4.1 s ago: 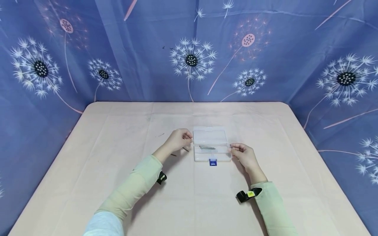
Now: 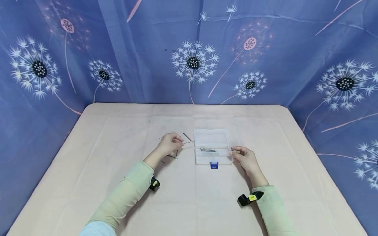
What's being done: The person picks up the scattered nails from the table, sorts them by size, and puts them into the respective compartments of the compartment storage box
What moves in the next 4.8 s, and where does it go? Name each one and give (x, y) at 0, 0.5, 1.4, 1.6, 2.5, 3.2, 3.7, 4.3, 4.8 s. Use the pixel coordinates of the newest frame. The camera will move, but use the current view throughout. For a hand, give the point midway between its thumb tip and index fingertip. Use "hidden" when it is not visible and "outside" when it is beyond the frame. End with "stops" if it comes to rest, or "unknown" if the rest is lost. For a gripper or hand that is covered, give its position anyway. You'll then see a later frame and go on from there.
long steel nail: (187, 143) (200, 144) (208, 149) (208, 150) (209, 150) hidden hidden hidden hidden
left hand: (185, 143) (194, 144) (205, 147) (206, 147) (205, 145) (191, 141) (181, 146) (172, 153) (167, 155)

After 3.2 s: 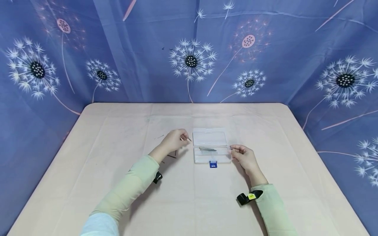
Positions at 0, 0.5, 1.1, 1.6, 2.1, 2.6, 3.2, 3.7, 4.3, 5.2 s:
long steel nail: (171, 156) (171, 156) (171, 156) (171, 156) (170, 157) (169, 154) (175, 146) (185, 145) (202, 145) (210, 148)
left hand: (190, 141) (180, 146) (171, 153) (165, 155) (165, 156) (165, 154) (171, 148) (180, 145) (198, 145) (208, 147)

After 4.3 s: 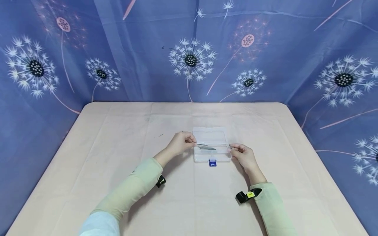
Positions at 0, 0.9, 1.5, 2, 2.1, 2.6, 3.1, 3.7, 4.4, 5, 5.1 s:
long steel nail: (201, 144) (210, 147) (209, 147) hidden hidden hidden hidden hidden hidden hidden hidden
left hand: (197, 144) (208, 146) (205, 144) (196, 133) (194, 132) (189, 132) (186, 134) (185, 134) (186, 131) stops

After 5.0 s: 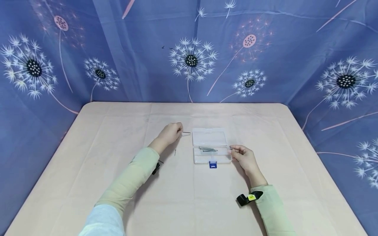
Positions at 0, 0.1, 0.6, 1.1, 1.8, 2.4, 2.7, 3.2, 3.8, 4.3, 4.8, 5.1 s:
long steel nail: (185, 132) (185, 131) (189, 129) (202, 136) (208, 148) (209, 148) (209, 148) (208, 148) hidden hidden hidden hidden
left hand: (183, 131) (183, 131) (187, 130) (198, 136) (205, 147) (206, 148) (207, 148) (204, 145) (189, 143) (181, 148) (177, 152) (178, 153)

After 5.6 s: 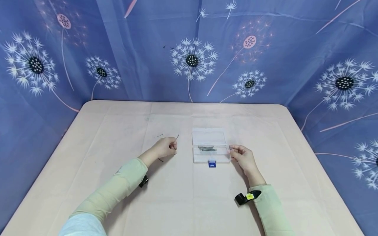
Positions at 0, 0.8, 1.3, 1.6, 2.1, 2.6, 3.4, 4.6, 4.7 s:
short steel nail: hidden (173, 154) hidden hidden hidden hidden (184, 150) (199, 154) (198, 154)
left hand: (178, 151) (177, 151) (175, 153) (176, 154) (177, 155) (176, 154) (187, 150) (201, 152) (199, 151)

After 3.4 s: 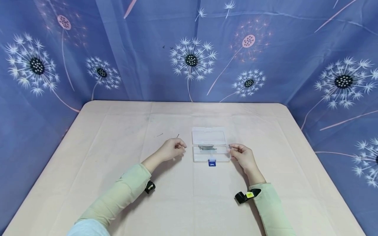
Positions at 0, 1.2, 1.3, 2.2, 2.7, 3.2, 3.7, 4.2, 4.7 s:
short steel nail: (184, 149) (199, 153) (198, 154) stops
left hand: (187, 149) (201, 151) (199, 150) (176, 150) (166, 155) (162, 160) stops

